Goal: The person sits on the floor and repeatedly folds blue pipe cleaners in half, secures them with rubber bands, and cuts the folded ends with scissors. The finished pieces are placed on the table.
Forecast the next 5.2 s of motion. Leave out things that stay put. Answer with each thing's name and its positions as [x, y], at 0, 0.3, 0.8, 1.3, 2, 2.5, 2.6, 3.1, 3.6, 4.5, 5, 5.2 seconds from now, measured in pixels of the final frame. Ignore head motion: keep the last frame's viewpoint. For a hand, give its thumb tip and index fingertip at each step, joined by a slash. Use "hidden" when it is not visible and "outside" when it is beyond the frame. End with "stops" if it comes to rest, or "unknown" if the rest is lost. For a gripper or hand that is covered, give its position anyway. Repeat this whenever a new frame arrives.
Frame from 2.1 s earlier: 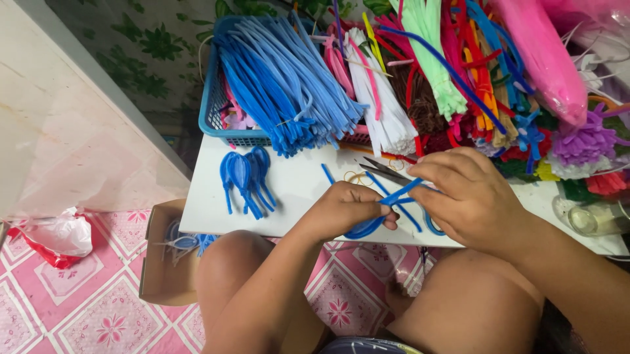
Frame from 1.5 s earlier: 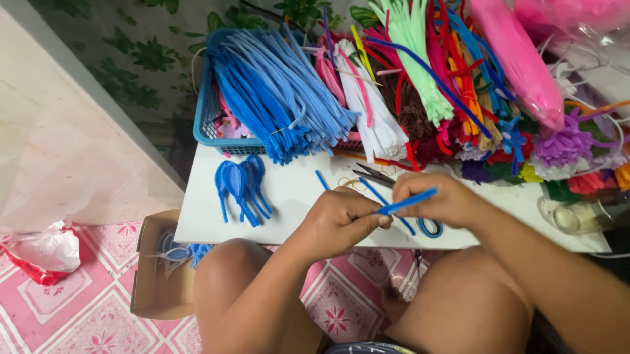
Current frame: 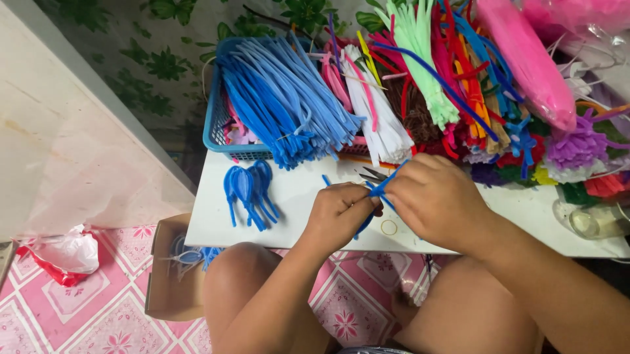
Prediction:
blue pipe cleaner petal: [372, 205] [377, 223] [386, 208] [372, 180] [380, 223] [274, 191] [209, 206] [175, 255] [214, 191] [226, 194] stops
light blue pipe cleaner: hidden hidden hidden hidden hidden hidden hidden hidden hidden hidden [399, 178] [418, 179]
left hand: [377, 196]/[368, 220] [384, 219]/[380, 234] [379, 202]/[379, 205] [380, 195]/[376, 204] [399, 214]/[385, 225] [282, 190]/[264, 206] [211, 206]/[211, 203] [172, 254]/[176, 246] [214, 183]/[205, 170] [293, 163]/[294, 152] [383, 175]/[398, 170] [399, 176]/[405, 172]
right hand: [384, 197]/[392, 195] [385, 204]/[388, 202] [391, 207]/[396, 211] [378, 215]/[385, 211] [388, 196]/[380, 195] [374, 186]/[363, 182] [371, 191]/[363, 188] [357, 203]/[350, 199] [333, 170]/[331, 165] [331, 141]/[333, 137] [424, 190]/[424, 190] [514, 201]/[505, 195]

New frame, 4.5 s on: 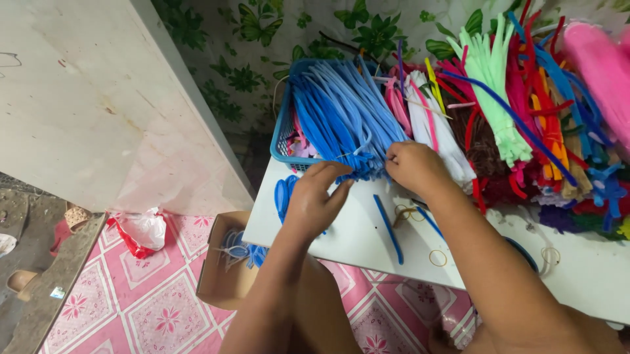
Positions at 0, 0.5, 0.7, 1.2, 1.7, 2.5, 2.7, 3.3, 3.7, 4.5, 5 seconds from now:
light blue pipe cleaner: hidden [456, 209] [477, 212] [474, 119] [402, 142] [372, 140] [369, 157] [384, 205] [379, 196] [402, 211] [407, 215]
short dark blue pipe cleaner: [389, 228] [389, 228] [389, 228] [389, 228] [389, 228] [389, 228] [389, 228] [389, 228] [391, 226] [408, 205] [413, 215]
left hand: [350, 180]/[352, 170] [440, 203]/[457, 200] [457, 208]/[464, 204] [365, 170]/[366, 163] [416, 206]/[413, 208] [416, 211]/[412, 209] [426, 228]/[425, 216] [350, 179]/[359, 177] [374, 184]/[377, 181] [402, 204]/[404, 195] [403, 207]/[403, 201]
right hand: [387, 162]/[389, 159] [482, 225]/[483, 224] [592, 252]/[580, 243] [568, 191]/[572, 184] [427, 215]/[426, 216] [426, 222]/[423, 225] [426, 229]/[424, 234] [425, 234]/[422, 238] [394, 235]/[398, 232] [426, 227]/[427, 218] [433, 221]/[425, 214]

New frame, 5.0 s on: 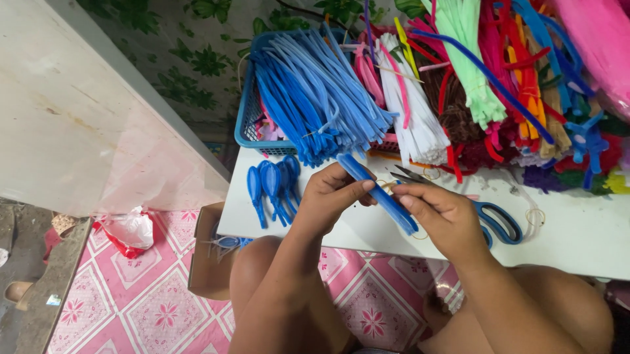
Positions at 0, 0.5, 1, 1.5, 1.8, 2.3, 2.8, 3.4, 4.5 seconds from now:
light blue pipe cleaner: [376, 194] [386, 199] [385, 206] [410, 236] [415, 223] [395, 212] [396, 206] [403, 224] [388, 202]
short dark blue pipe cleaner: [382, 193] [394, 198] [392, 212] [416, 237] [421, 225] [409, 206] [406, 201] [393, 231] hidden
left hand: [371, 185]/[372, 179] [385, 191]/[385, 188] [380, 193]/[376, 176] [406, 240]/[403, 239] [407, 223]/[407, 226] [402, 191]/[399, 199] [398, 188]/[396, 193] [416, 226]/[400, 242] [384, 206]/[396, 196]
right hand: [403, 198]/[395, 191] [394, 205]/[391, 208] [410, 217]/[412, 225] [420, 240]/[425, 241] [425, 227]/[427, 227] [402, 199]/[407, 214] [390, 218]/[383, 233] [415, 217]/[411, 208] [441, 201]/[446, 201]

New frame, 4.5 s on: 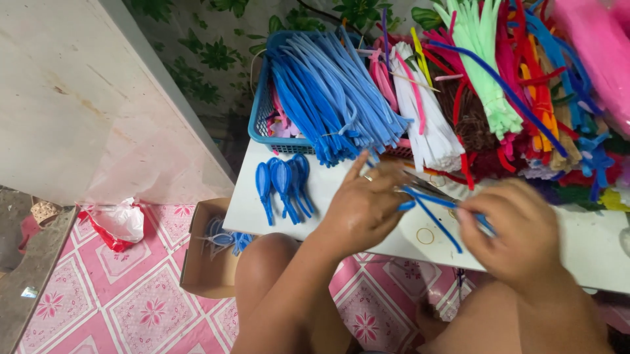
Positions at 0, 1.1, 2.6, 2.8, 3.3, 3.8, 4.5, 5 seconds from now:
light blue pipe cleaner: [406, 206] [408, 204] [422, 222] [428, 232] [430, 236] [432, 236] [437, 258] [412, 269]
long dark blue pipe cleaner: [438, 201] [427, 228] [434, 254] [433, 235] [440, 238] [460, 199] [452, 255] [442, 252]
left hand: [401, 210]/[414, 201] [414, 212]/[427, 205] [412, 226]/[409, 229] [420, 235]/[413, 236] [424, 239]/[416, 240] [433, 239]/[424, 248] [435, 264]/[420, 273] [434, 255]/[433, 262]
right hand: [460, 207]/[464, 207] [436, 237]/[437, 242] [463, 201]/[447, 194] [452, 208]/[436, 190] [451, 209]/[432, 201] [516, 146]/[498, 138] [450, 260]/[443, 255] [454, 255]/[460, 254]

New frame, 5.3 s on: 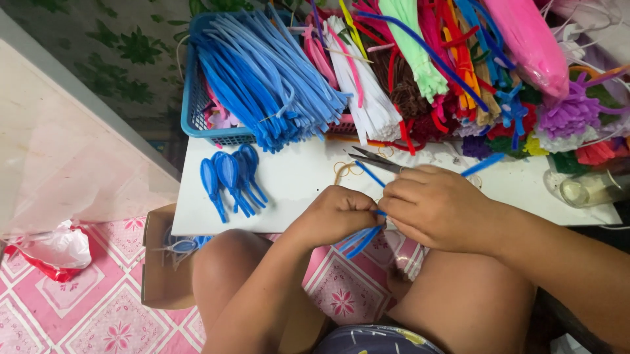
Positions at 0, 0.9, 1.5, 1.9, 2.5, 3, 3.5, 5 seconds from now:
light blue pipe cleaner: [354, 239] hidden hidden [367, 221] [375, 202] [378, 198] [373, 186] hidden
short dark blue pipe cleaner: [364, 242] hidden hidden [374, 222] [381, 202] [377, 188] [373, 176] hidden
long dark blue pipe cleaner: [382, 213] [396, 194] [389, 197] [380, 194] [375, 178] [378, 180] [376, 170] hidden
left hand: [375, 218]/[377, 225] [385, 212]/[383, 214] [381, 214]/[376, 218] [378, 202]/[375, 204] [370, 182]/[368, 182] [359, 192]/[359, 191] [359, 192]/[356, 193] [354, 226]/[351, 224]
right hand: [385, 213]/[389, 211] [397, 205]/[406, 220] [390, 205]/[403, 205] [389, 198]/[391, 196] [381, 186]/[384, 189] [388, 183]/[391, 188] [378, 191]/[384, 202] [374, 219]/[381, 225]

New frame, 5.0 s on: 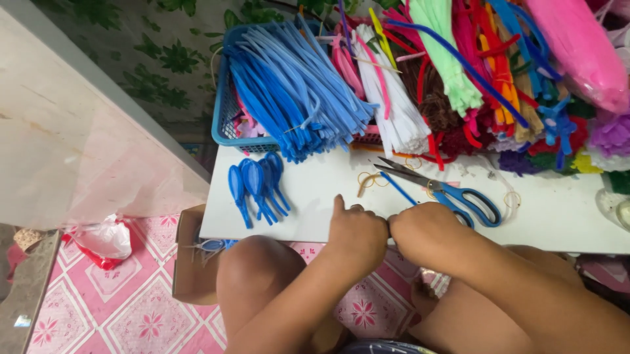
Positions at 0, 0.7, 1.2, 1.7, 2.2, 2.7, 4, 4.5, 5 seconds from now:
long dark blue pipe cleaner: hidden [392, 260] [394, 266] [390, 259] [395, 241] [392, 255] [409, 204] [416, 224] [408, 240]
left hand: [376, 239]/[373, 237] [419, 253]/[424, 258] [418, 266]/[432, 273] [406, 245]/[416, 251] [407, 238]/[415, 243] [405, 239]/[412, 250] [400, 212]/[402, 225] [406, 233]/[406, 240] [402, 247]/[392, 256]
right hand: [397, 233]/[405, 239] [428, 247]/[400, 230] [413, 247]/[418, 241] [409, 239]/[424, 243] [425, 230]/[428, 225] [402, 231]/[414, 235] [419, 219]/[417, 214] [412, 215]/[414, 216] [406, 229]/[415, 226]

